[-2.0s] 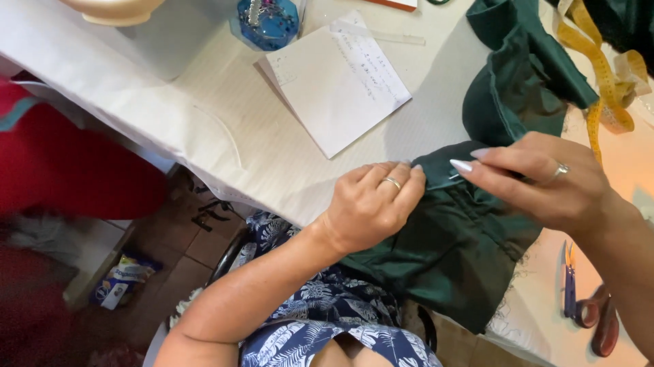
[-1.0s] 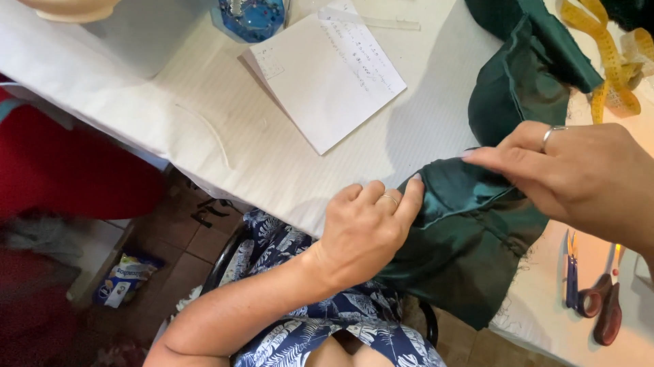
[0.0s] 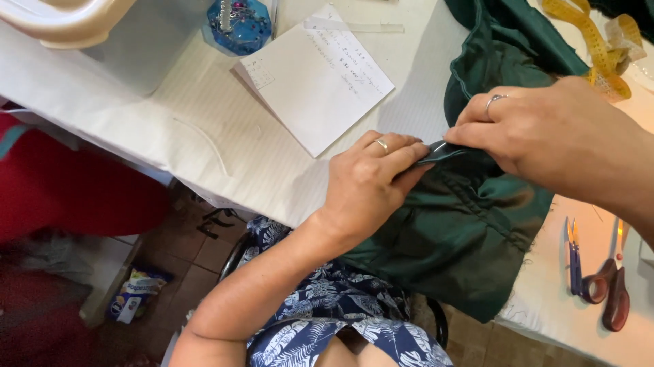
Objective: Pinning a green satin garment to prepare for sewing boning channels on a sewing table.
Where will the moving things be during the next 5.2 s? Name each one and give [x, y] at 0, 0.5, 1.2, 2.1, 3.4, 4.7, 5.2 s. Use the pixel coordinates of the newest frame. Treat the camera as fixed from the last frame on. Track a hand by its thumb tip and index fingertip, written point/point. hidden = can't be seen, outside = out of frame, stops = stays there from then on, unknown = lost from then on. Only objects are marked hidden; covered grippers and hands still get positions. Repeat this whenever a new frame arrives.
green satin garment: [475, 183] [481, 185] [478, 186] [476, 192] [479, 190] [491, 190] [489, 192]
left hand: [431, 162]/[426, 151] [424, 159]/[429, 143] [421, 159]/[430, 144] [426, 168]/[427, 153] [412, 158]/[412, 147] [406, 157]/[414, 146] [405, 159]/[414, 147]
right hand: [493, 134]/[456, 135] [520, 130]/[460, 135] [490, 131]/[452, 132] [502, 149]/[471, 146] [462, 147]/[448, 151] [433, 136]/[431, 135] [431, 140]/[428, 142]

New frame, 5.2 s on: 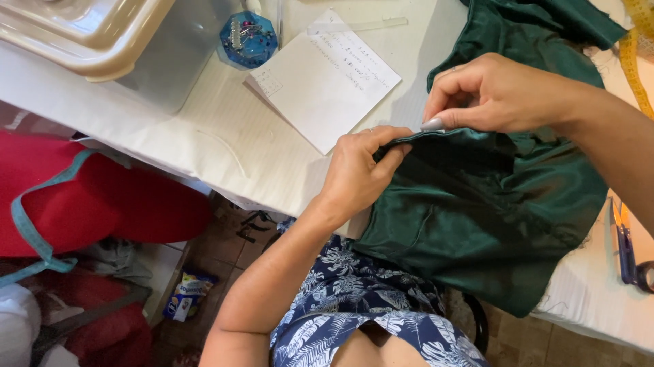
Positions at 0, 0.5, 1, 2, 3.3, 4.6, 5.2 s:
green satin garment: [496, 173] [495, 181] [512, 185] [518, 190] [512, 184] stops
small sewing pin: hidden [441, 144] [430, 167] [428, 169] [437, 159] [446, 149] [439, 146]
left hand: [405, 148]/[414, 135] [413, 148]/[408, 147] [392, 143]/[395, 142] [404, 144]/[406, 138] [394, 126]/[394, 127] [414, 129]/[411, 121] [416, 131]/[415, 121]
right hand: [432, 127]/[430, 129] [469, 133]/[467, 137] [437, 164]/[439, 163] [427, 163]/[426, 170] [436, 161]/[430, 155] [444, 149]/[436, 147] [439, 145]/[433, 147]

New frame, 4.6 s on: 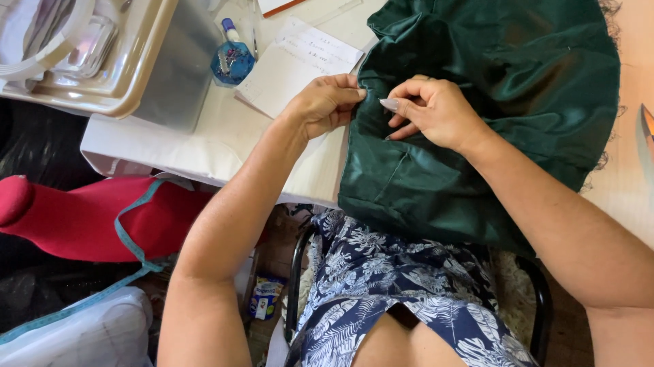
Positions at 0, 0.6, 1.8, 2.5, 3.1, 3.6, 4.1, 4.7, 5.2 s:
green satin garment: [488, 114] [487, 117] [484, 115] [462, 121] [476, 119] [483, 117] [465, 116] [458, 114] [441, 126]
left hand: [369, 94]/[365, 87] [370, 95]/[369, 86] [362, 90]/[362, 84] [364, 94]/[370, 100] [376, 89]/[389, 82] [377, 82]/[401, 86] [319, 96]/[382, 100] [358, 60]/[417, 78] [340, 114]/[379, 126]
right hand: [389, 103]/[385, 103] [385, 100]/[385, 104] [383, 101]/[410, 105] [489, 82]/[483, 75] [369, 176]/[403, 83] [377, 190]/[415, 59] [467, 35]/[475, 1] [392, 13]/[439, 21] [520, 124]/[493, 98]

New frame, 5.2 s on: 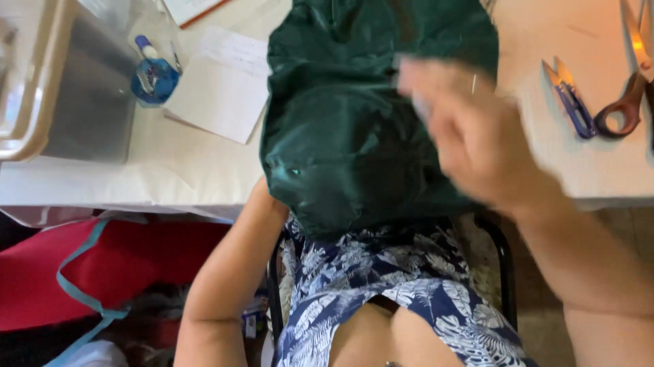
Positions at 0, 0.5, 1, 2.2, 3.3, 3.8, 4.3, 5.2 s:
green satin garment: [378, 112] [367, 129] [360, 135] [367, 134] [348, 122] [384, 73] [415, 105] [367, 129]
left hand: [279, 118]/[321, 122] [253, 133]/[320, 135] [273, 205]/[298, 185] [264, 156]/[271, 161] [353, 317]/[369, 175] [475, 117]/[464, 60] [521, 120]/[492, 121] [215, 228]/[205, 217]
right hand: [432, 99]/[402, 79] [365, 216]/[389, 122] [381, 231]/[383, 123] [229, 125]/[238, 112] outside/[337, 8] unknown

